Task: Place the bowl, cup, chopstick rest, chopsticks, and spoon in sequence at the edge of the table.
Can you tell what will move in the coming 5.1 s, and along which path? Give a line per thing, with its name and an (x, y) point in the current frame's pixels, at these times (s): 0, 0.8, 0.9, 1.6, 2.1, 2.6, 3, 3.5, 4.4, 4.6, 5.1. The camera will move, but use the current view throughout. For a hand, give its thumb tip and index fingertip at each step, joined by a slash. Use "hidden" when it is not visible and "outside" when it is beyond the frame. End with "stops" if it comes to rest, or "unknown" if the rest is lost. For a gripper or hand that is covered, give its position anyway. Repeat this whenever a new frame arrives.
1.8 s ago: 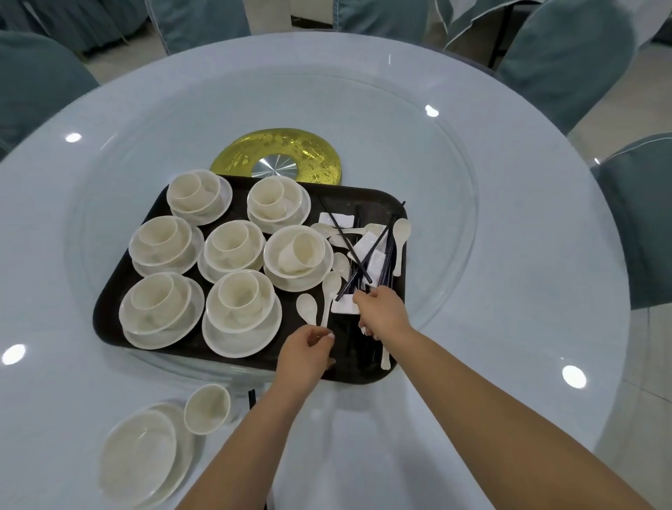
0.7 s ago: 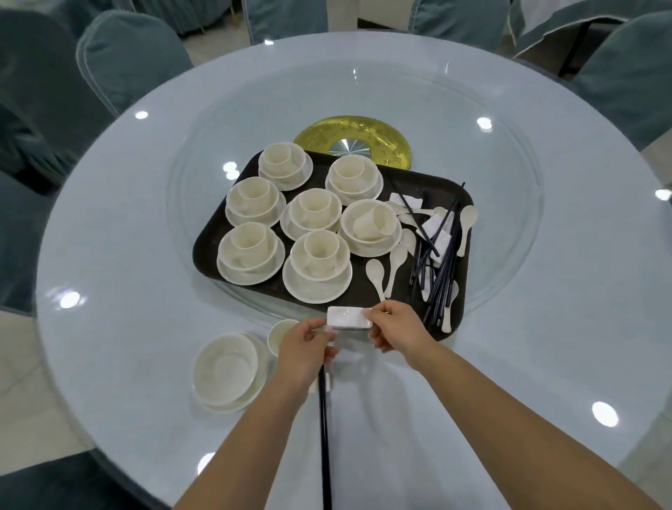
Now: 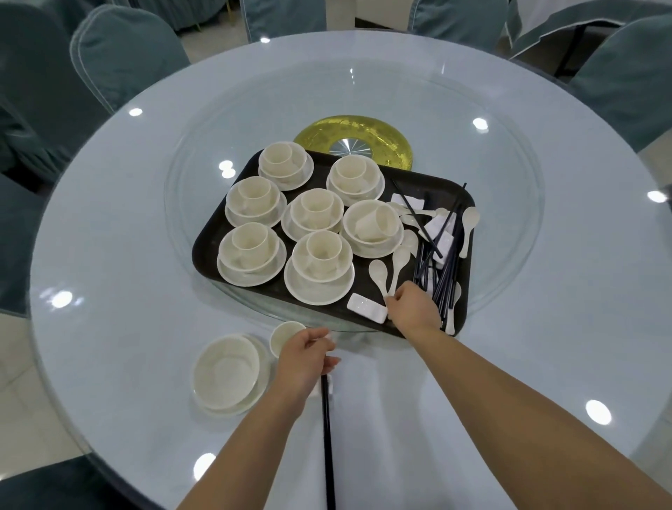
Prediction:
white soup spoon: (381, 281) (322, 346) (313, 365) (293, 402) (295, 399) (284, 402) stops
pair of black chopsticks: (328, 444) (328, 444) (328, 444) (328, 444) (328, 444) (328, 444) (328, 444) (328, 444) (328, 444) (328, 444) (320, 433)
left hand: (327, 338)/(329, 332) (322, 367)/(331, 379) (315, 387)/(323, 400) (298, 410)/(306, 421) (300, 405)/(308, 417) (280, 395)/(277, 401) (267, 366)/(272, 365) (278, 361)/(273, 340) (262, 382)/(265, 377) (289, 402)/(280, 381) (290, 404)/(285, 413)
right hand: (389, 294)/(397, 301) (324, 367)/(335, 373) (317, 387)/(330, 394) (334, 388)/(335, 380) (331, 384)/(335, 376) (352, 363)/(354, 351) (374, 352)/(370, 338) (303, 365)/(292, 330) (329, 366)/(331, 346) (333, 381)/(336, 358) (324, 400)/(322, 367)

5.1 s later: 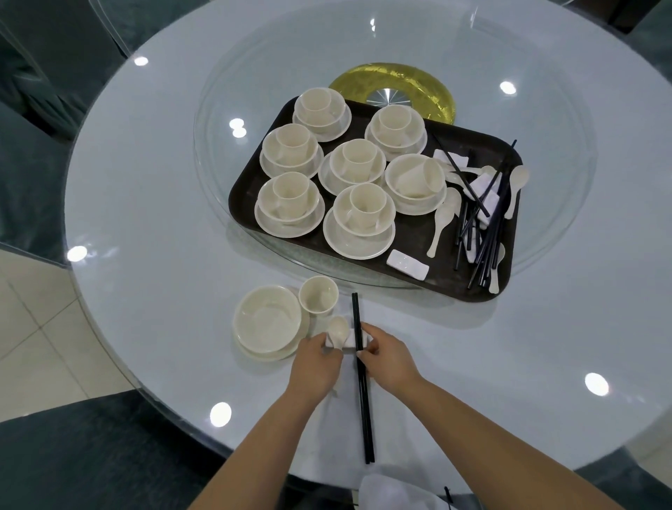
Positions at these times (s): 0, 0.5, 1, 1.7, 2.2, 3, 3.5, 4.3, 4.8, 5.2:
white rectangular chopstick rest: (349, 340) (339, 340) (334, 341) stops
pair of black chopsticks: (363, 379) (354, 379) (349, 380) (334, 356) stops
dark brown tray of tableware: (381, 196) (381, 196) (381, 196) (381, 196) (381, 196) (407, 190) (442, 187) (476, 171) (477, 169) (463, 172)
left hand: (332, 351)/(331, 358) (324, 353)/(325, 360) (318, 353)/(318, 360) (312, 349)/(311, 343) (366, 292)/(355, 279) (422, 295)/(394, 264) (440, 292)/(416, 269) (450, 301)/(425, 271) (465, 302)/(438, 272) (479, 316)/(456, 307)
right hand: (363, 350)/(359, 320) (352, 352)/(350, 321) (348, 352)/(346, 321) (377, 322)/(376, 304) (445, 320)/(429, 287) (476, 316)/(473, 277) (524, 298)/(538, 257) (500, 281)/(499, 243) (516, 281)/(514, 240) (550, 330)/(554, 291)

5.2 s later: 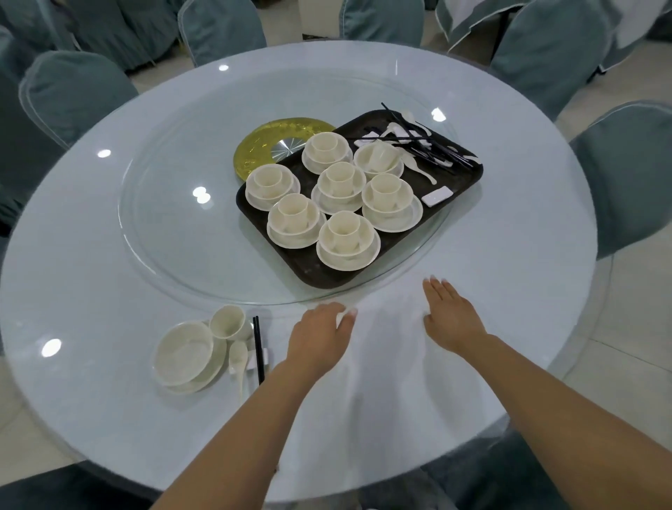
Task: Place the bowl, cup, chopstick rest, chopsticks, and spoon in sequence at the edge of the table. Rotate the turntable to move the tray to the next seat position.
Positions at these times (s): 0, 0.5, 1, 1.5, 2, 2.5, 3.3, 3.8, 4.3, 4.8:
left hand: (350, 308)/(342, 306) (376, 411)/(365, 412) (522, 448)/(508, 489) (651, 431)/(612, 443) outside outside outside (609, 175)/(592, 195) (545, 186)/(529, 206) (461, 202)/(451, 216)
right hand: (430, 310)/(429, 275) (436, 411)/(435, 354) (585, 464)/(576, 395) outside outside outside outside (647, 160)/(611, 148) (566, 152)/(534, 148) (479, 174)/(457, 173)

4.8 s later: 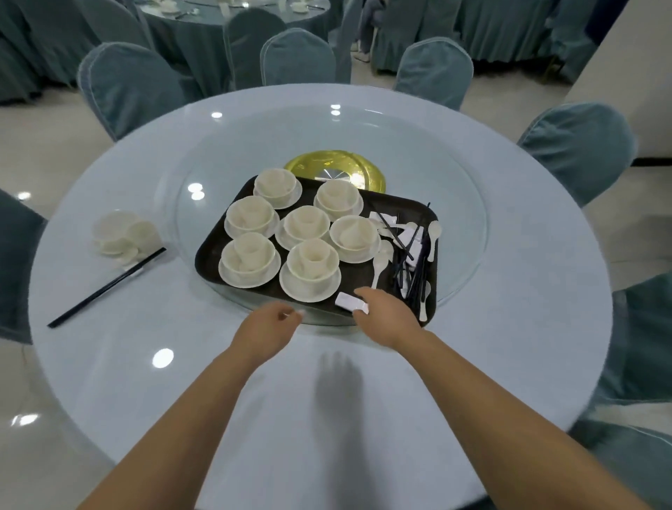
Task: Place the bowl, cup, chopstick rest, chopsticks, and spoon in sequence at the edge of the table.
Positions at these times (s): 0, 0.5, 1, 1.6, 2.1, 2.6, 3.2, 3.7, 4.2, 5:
small white plate: (310, 281) (310, 281) (309, 282) (307, 285) (254, 349) (232, 369) stops
small white bowl: (313, 264) (313, 264) (312, 265) (311, 268) (257, 340) (232, 361) (220, 363) (231, 354) stops
small white cup: (315, 256) (315, 256) (315, 255) (313, 257) (259, 327) (232, 349) (224, 345) (296, 322) (291, 335) (289, 330)
left hand: (301, 308)/(295, 313) (289, 281)/(275, 294) (293, 280)/(288, 287) (281, 289)/(282, 277) (223, 355)/(221, 340) (201, 383)/(198, 360) (203, 374)/(209, 359) (212, 361)/(198, 345) (218, 377)/(202, 361) (272, 319)/(266, 305)
right hand: (356, 309)/(353, 293) (336, 283)/(345, 269) (333, 264)/(337, 262) (333, 267)/(332, 263) (280, 337)/(280, 333) (255, 361)/(259, 352) (225, 359)/(226, 318) (285, 337)/(309, 294) (288, 351)/(298, 304) (360, 318)/(363, 298)

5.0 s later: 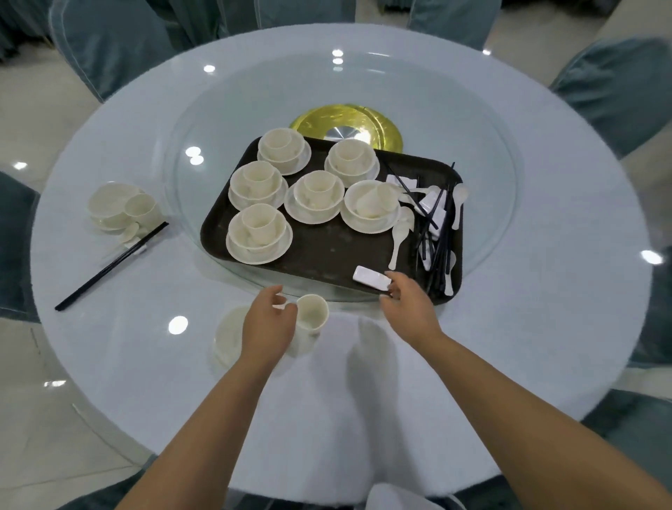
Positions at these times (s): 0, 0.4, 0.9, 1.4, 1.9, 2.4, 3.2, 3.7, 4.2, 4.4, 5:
white rectangular chopstick rest: (373, 279) (373, 279) (371, 277) (364, 273) (348, 317) (326, 361) (317, 359) stops
left hand: (288, 300)/(280, 284) (358, 273)/(349, 259) (354, 276)/(349, 275) (353, 278)/(350, 271) (325, 320)/(333, 319) (312, 383)/(311, 366) (303, 370)/(312, 371) (326, 308)/(330, 299) (382, 299)/(387, 294) (380, 303)/(386, 298) (369, 312)/(375, 305)
right hand: (382, 296)/(384, 273) (425, 284)/(424, 272) (386, 285)/(385, 276) (384, 278)/(375, 275) (368, 319)/(367, 310) (351, 354)/(342, 343) (322, 334)/(319, 313) (381, 289)/(378, 278) (439, 276)/(442, 281) (431, 272)/(443, 275) (423, 278)/(424, 291)

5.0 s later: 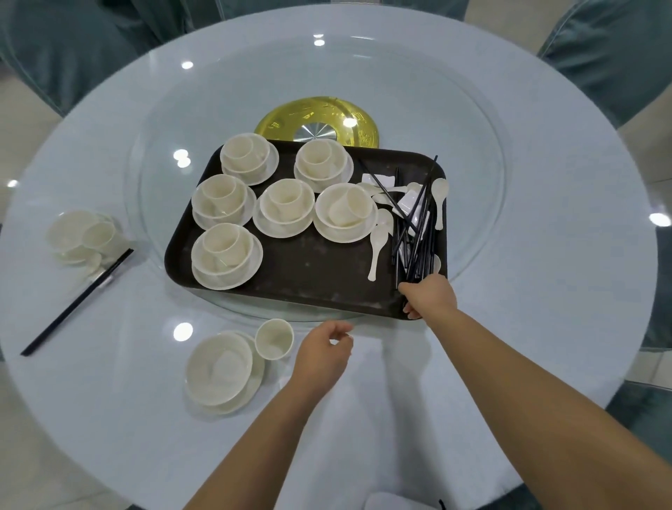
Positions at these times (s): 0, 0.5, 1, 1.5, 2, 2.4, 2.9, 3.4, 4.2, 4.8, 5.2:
pair of black chopsticks: (418, 240) (404, 289) (374, 360) (343, 389) (313, 427) (311, 428) (312, 426) (311, 426) (312, 429) (314, 437) (314, 437)
left hand: (345, 335)/(352, 326) (353, 342)/(359, 341) (369, 375)/(381, 377) (340, 415)/(347, 406) (321, 449)/(329, 447) (321, 443)/(316, 427) (317, 439)/(314, 423) (316, 440)/(313, 423) (318, 442)/(317, 425) (309, 414)/(302, 404) (333, 333)/(331, 330)
right hand: (405, 290)/(407, 304) (374, 337)/(372, 346) (359, 406)/(360, 414) (347, 374)/(345, 377) (315, 399)/(317, 403) (315, 408)/(317, 404) (316, 409)/(319, 407) (319, 410)/(322, 398) (319, 414)/(326, 418) (330, 374)/(335, 380) (402, 272)/(401, 282)

